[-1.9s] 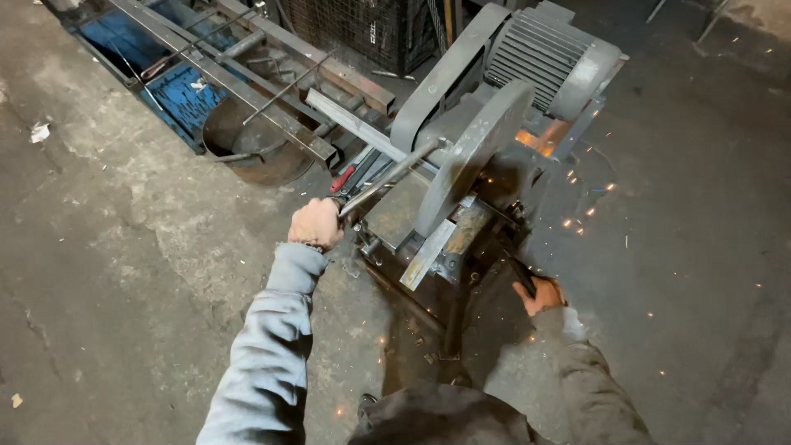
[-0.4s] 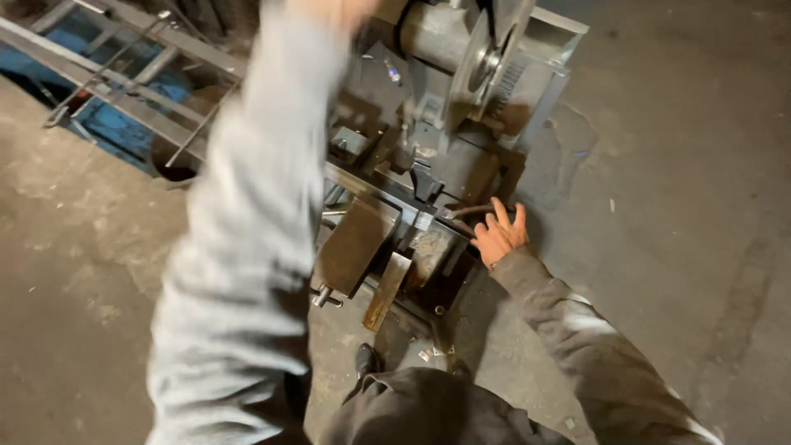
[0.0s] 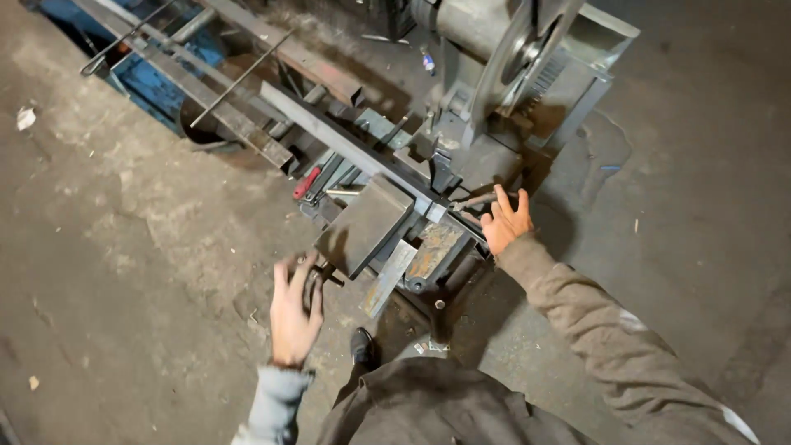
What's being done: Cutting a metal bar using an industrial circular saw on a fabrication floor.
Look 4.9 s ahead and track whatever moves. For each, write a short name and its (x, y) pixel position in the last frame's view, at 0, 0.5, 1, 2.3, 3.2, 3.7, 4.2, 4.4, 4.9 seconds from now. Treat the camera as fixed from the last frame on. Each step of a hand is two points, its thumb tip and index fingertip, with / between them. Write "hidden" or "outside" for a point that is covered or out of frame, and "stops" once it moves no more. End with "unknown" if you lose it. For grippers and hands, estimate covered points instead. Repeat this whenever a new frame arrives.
dark metal pliers: (477, 209) (481, 202) (478, 202) (497, 149) (373, 244) (352, 220) stops
steel vise T-handle: (324, 273) (324, 273) (324, 273) (324, 273) (311, 273) (280, 260) (241, 244) (241, 244) (273, 256)
left hand: (319, 278)/(314, 251) (322, 347)/(316, 321) (325, 352)/(319, 326) (315, 374)/(306, 351) (308, 267)/(306, 263) (295, 251)/(297, 251) (237, 269)/(245, 276) (231, 243)/(236, 257) (254, 258)/(257, 257)
right hand: (489, 221)/(493, 218) (490, 223)/(496, 219) (489, 221)/(493, 218) (495, 167)/(512, 169) (349, 257)/(368, 260) (289, 280)/(303, 278) (172, 241)/(183, 234) (291, 277)/(296, 278) (337, 275)/(335, 290)

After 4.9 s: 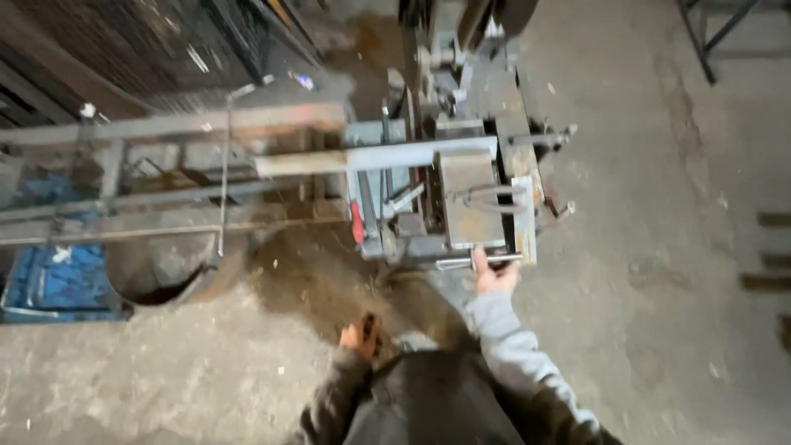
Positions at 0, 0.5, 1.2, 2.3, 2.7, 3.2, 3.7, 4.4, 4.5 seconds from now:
long grey metal bar: (377, 157) (377, 157) (364, 160) (361, 158) (360, 161) stops
steel vise T-handle: (478, 261) (478, 268) (455, 249) (451, 192) (469, 187) (505, 191) (522, 202) (515, 203) (514, 203)
left hand: (381, 324)/(376, 325) (368, 312)/(364, 313) (371, 171)/(371, 138) (373, 167)/(373, 137) (372, 168)/(372, 137) (373, 171)/(374, 140) (367, 177)/(366, 145) stops
right hand: (474, 260)/(478, 275) (477, 283)/(500, 263) (463, 260)/(458, 259) (451, 253)/(461, 235) (450, 253)/(464, 235) (454, 256)/(473, 235) (455, 256)/(482, 242) stops

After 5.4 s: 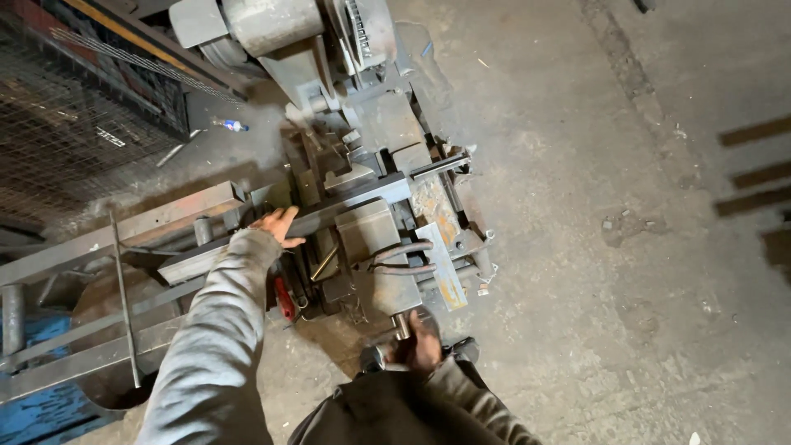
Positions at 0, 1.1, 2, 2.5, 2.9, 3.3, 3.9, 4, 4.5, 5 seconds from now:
grey circular saw head with lever handle: (331, 25) (331, 25) (331, 25) (331, 25) (331, 25) (307, 8) (287, 44) (289, 77) (321, 119) (315, 117)
dark metal pliers: (395, 260) (395, 260) (395, 260) (395, 260) (395, 260) (379, 250) (544, 223) (554, 217) (539, 216) (535, 219)
long grey metal bar: (284, 230) (239, 237) (236, 235) (277, 242) stops
steel vise T-handle: (402, 331) (336, 341) (369, 324) (364, 316) stops
left hand: (303, 240)/(294, 207) (297, 233)/(288, 203) (299, 234)/(292, 202) (274, 253)/(250, 227) (35, 133)/outside (24, 51)/outside (34, 247)/(44, 209) (144, 299)/(160, 309) (301, 356)/(297, 338) (295, 290)/(289, 334)
right hand: (395, 333)/(395, 337) (361, 339)/(414, 318) (395, 315)/(405, 313) (453, 343)/(457, 346) (431, 301)/(432, 268) (394, 270)/(373, 237) (544, 244)/(555, 238) (556, 228)/(565, 226) (557, 214)/(537, 219) (548, 217)/(545, 226)

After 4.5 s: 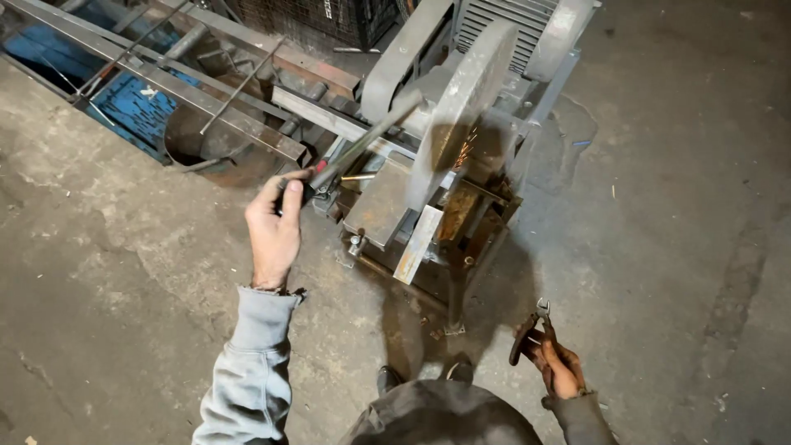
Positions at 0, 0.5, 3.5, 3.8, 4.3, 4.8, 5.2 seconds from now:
dark metal pliers: (535, 334) (532, 339) hidden (526, 298) (490, 237) (486, 244) (492, 239)
left hand: (294, 182)/(304, 174) (333, 159)/(302, 183) (346, 185)/(312, 186) stops
right hand: (548, 341)/(532, 333) (542, 345)/(534, 350) unknown

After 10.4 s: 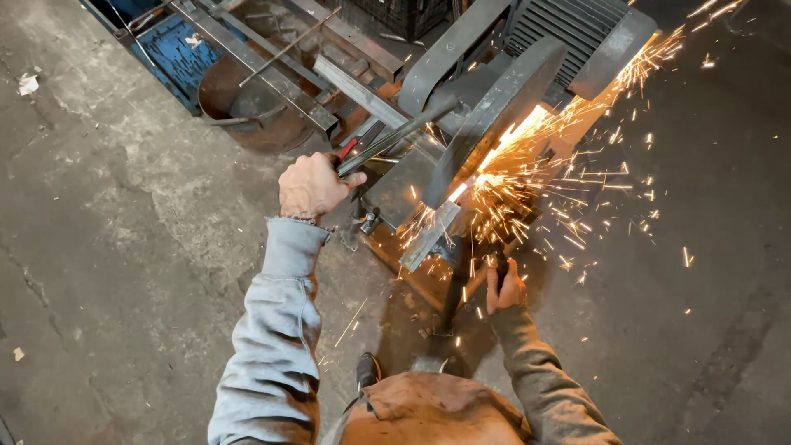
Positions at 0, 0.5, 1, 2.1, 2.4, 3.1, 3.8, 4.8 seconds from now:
dark metal pliers: (501, 262) (499, 262) (499, 265) (498, 266) (499, 264) (521, 257) (540, 259) (545, 242)
left hand: (366, 180)/(340, 168) (367, 180)/(340, 167) (367, 182)/(342, 167) (367, 184)/(339, 174) (366, 184)/(340, 174) (365, 187)/(337, 178) (364, 190)/(336, 180) (363, 192)/(334, 185)
right hand: (491, 267)/(502, 263) (489, 269)/(500, 265) (487, 269)/(499, 265) (487, 271)/(497, 267) (492, 270)/(496, 263) (537, 253)/(528, 263) (543, 258)/(535, 263) (543, 259)/(552, 252)

